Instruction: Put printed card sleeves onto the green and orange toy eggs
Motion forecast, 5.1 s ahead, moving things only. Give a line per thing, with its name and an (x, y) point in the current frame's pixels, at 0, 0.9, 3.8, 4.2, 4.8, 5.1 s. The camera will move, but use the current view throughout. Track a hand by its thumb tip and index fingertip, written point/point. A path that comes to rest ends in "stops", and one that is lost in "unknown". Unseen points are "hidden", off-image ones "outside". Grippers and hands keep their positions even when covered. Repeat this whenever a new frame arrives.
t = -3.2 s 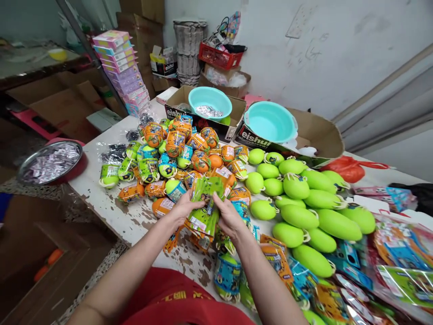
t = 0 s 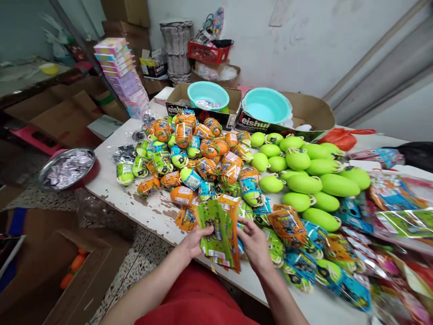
stack of green and orange sleeves: (219, 231) (199, 225) hidden hidden hidden hidden
green printed sleeve: (406, 222) (406, 222) (406, 222) (412, 228) outside (386, 191)
left hand: (215, 229)/(218, 223) (196, 223)/(200, 216) (400, 212)/(403, 207) outside/(426, 213) outside outside

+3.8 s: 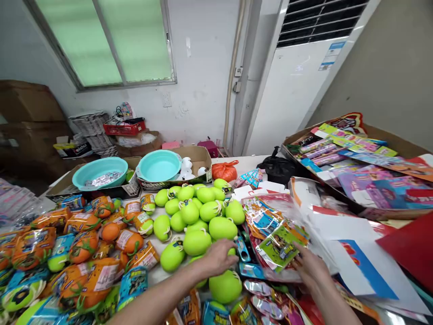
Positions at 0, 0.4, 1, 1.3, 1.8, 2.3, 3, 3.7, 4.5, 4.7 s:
green printed sleeve: (281, 246) (280, 246) (296, 241) (244, 220) (211, 238) (212, 241) (209, 245) (210, 245) (258, 233) (269, 230)
stack of multicolored sleeves: (264, 219) (264, 219) (264, 219) (264, 219) (269, 233) (269, 237) (261, 232) (260, 234) (356, 214) (347, 209)
left hand: (235, 256)/(239, 247) (270, 231)/(268, 234) (296, 246)/(288, 238) (251, 209)/(248, 207) (217, 222)/(213, 219) (217, 225)/(214, 223) stops

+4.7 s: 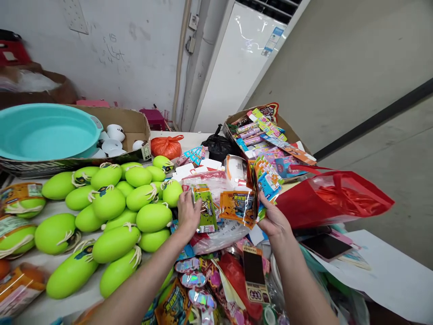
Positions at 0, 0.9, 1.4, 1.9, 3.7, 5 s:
stack of multicolored sleeves: (265, 185) (227, 202) (229, 199) (220, 195) outside outside
orange printed sleeve: (237, 207) (202, 189) (204, 189) hidden hidden hidden
blue printed sleeve: hidden (231, 207) (232, 202) (221, 196) outside hidden
left hand: (204, 201)/(199, 195) (203, 197)/(202, 195) (211, 190)/(204, 178) (217, 190)/(216, 187) unknown
right hand: (256, 191)/(255, 187) (233, 204)/(232, 198) (232, 201)/(231, 195) (229, 198)/(229, 194) outside unknown

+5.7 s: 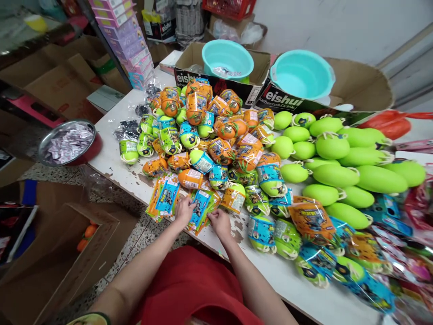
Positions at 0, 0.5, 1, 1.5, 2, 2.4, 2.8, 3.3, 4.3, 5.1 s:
blue printed sleeve: (200, 208) (202, 209) (241, 213) (248, 182) (265, 176) (239, 198) (223, 197) (227, 201) (245, 225) (279, 180)
green toy egg: (335, 175) (335, 175) (335, 175) (338, 173) (302, 202) (243, 225) (243, 223) (237, 224) (243, 244) (274, 191)
left hand: (194, 204)/(193, 204) (200, 203)/(195, 210) (245, 209)/(245, 210) (253, 177)/(250, 174) (273, 173)/(272, 174) (254, 196)/(251, 199) (239, 192)/(235, 196) (241, 194)/(236, 197) (256, 248)/(256, 221) (212, 189)/(210, 186)
right hand: (209, 213)/(211, 216) (204, 206)/(202, 210) unknown

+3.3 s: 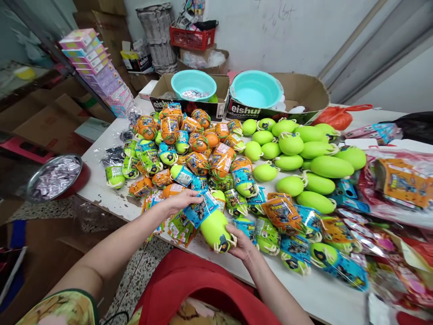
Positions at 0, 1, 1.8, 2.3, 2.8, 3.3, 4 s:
blue printed sleeve: (201, 209) (214, 228) (242, 182) (219, 144) stops
green toy egg: (216, 229) (215, 246) (240, 192) (221, 150) stops
blue printed sleeve: (155, 211) (155, 211) (155, 211) (154, 211) (148, 211) (147, 211) (175, 214)
left hand: (206, 201)/(206, 204) (214, 245)/(219, 222) (183, 201)/(185, 198) (152, 211)/(147, 214) (142, 210)/(143, 212) (143, 210)/(141, 213) (169, 208)/(170, 216)
right hand: (224, 225)/(215, 220) (225, 240)/(218, 222) (240, 192)/(242, 188) (217, 142)/(221, 149) (221, 143)/(235, 135) (189, 210)/(190, 203) (175, 214)/(181, 220)

